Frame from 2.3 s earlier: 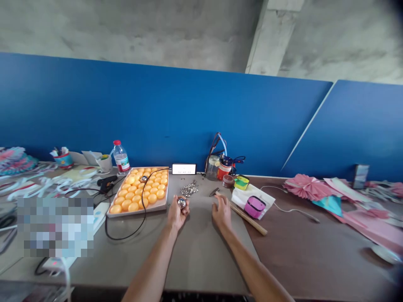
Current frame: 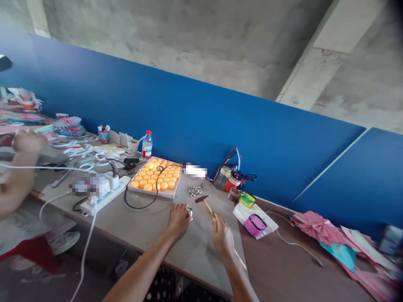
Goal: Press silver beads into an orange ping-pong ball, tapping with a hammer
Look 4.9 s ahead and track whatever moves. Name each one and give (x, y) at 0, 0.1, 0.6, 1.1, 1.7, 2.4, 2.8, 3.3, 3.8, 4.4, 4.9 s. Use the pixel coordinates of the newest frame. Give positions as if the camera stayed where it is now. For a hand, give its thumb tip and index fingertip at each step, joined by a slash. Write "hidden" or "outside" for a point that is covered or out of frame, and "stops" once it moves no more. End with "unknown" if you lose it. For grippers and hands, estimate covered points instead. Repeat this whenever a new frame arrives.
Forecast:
wooden-handled hammer: (219, 228) (220, 235) (219, 234) (206, 237) (207, 242) (206, 247) stops
silver-beaded ball: (190, 211) (189, 213) (189, 209) (180, 202) (181, 204) (181, 206) (185, 206) (184, 204) (185, 206) (183, 208) (183, 209)
left hand: (190, 218)/(190, 210) (190, 218)/(190, 209) (190, 214)/(190, 206) (178, 196)/(181, 204) (179, 197)/(181, 206) (181, 198)/(183, 207) (185, 204)/(185, 199) (185, 204)/(185, 199) (186, 205)/(186, 200) (186, 206)/(186, 202) (182, 200)/(186, 201)
right hand: (215, 221)/(211, 215) (213, 224)/(208, 219) (214, 221)/(210, 218) (202, 216)/(201, 220) (203, 220)/(197, 216) (200, 224)/(194, 219) (200, 223)/(196, 220) (201, 222)/(198, 218) (204, 220)/(197, 216) (200, 223)/(194, 218) (202, 223)/(196, 217)

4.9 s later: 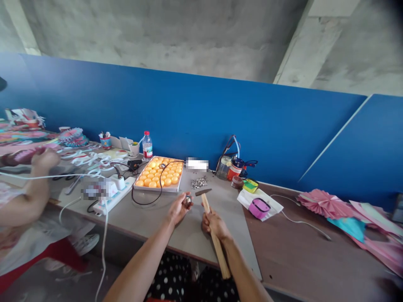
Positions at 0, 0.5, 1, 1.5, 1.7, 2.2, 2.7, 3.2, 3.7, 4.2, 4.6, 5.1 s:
left hand: (186, 193)/(190, 194) (186, 192)/(188, 195) (186, 192)/(188, 196) (187, 192)/(187, 198) (186, 191)/(187, 197) (186, 191)/(185, 200) (192, 199)/(189, 193) (188, 195)/(188, 190) (188, 195)/(188, 193) (190, 195)/(189, 194) (195, 202)/(190, 195) (195, 205)/(191, 197)

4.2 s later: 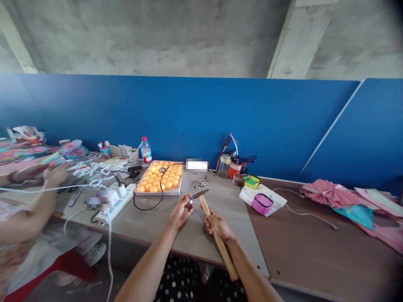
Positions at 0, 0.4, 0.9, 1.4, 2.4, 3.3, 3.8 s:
left hand: (190, 197)/(190, 196) (196, 204)/(191, 196) stops

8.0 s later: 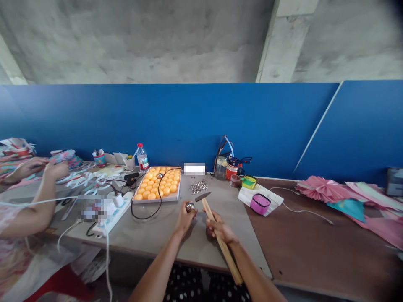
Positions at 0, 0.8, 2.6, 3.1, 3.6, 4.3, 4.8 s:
wooden-handled hammer: (219, 237) (220, 239) (209, 225) (199, 221) stops
silver-beaded ball: (190, 207) (186, 206) hidden (182, 199) (171, 172) (161, 175) (161, 175)
right hand: (207, 221)/(202, 211) (206, 219)/(203, 213) (212, 212)/(213, 208) (208, 205)/(207, 201) (201, 201)/(197, 200) stops

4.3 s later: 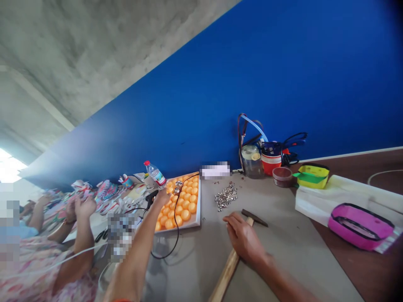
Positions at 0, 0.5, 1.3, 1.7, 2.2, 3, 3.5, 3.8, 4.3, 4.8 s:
orange ping-pong ball: hidden hidden hidden (214, 192) (216, 211) (208, 238) (226, 259) (228, 260) (233, 262) (236, 264)
left hand: (171, 192)/(169, 188) (195, 186)/(193, 190) (218, 198)/(219, 198) (216, 195)/(218, 196) (222, 205)/(220, 204) (212, 227)/(210, 224) (224, 243)/(223, 245) (223, 241)/(224, 246) (227, 241)/(230, 242) (232, 240)/(234, 247)
right hand: (228, 225)/(221, 223) (226, 225)/(221, 227) (228, 223)/(222, 226) (228, 223)/(222, 227) (234, 220)/(225, 211) (232, 228)/(224, 216) (244, 238)/(238, 227) (241, 243)/(237, 236) (233, 254)/(229, 247) (235, 251)/(237, 252)

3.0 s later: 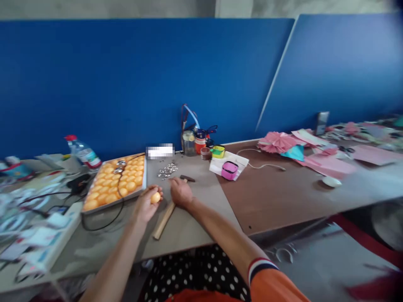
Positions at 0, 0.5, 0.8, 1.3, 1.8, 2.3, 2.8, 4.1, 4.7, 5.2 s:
orange ping-pong ball: (155, 197) (169, 204) (169, 206) (173, 205) (175, 206) (166, 200) (161, 202) (159, 200) (161, 191) (171, 195)
left hand: (158, 189)/(157, 186) (168, 194)/(167, 197) (167, 195)/(168, 198) (170, 195)/(172, 194) (173, 192)/(174, 197) (164, 200)/(167, 194) (158, 207)/(158, 195) (157, 205)/(155, 195) (158, 192)/(159, 187) (169, 193)/(170, 192)
right hand: (173, 188)/(168, 182) (181, 190)/(178, 185) (179, 192)/(177, 190) (174, 199)/(171, 197) (175, 197)/(176, 199) (183, 188)/(186, 190) (181, 193)/(183, 193) (181, 194)/(183, 195) (180, 193)/(182, 194) (188, 185)/(191, 184)

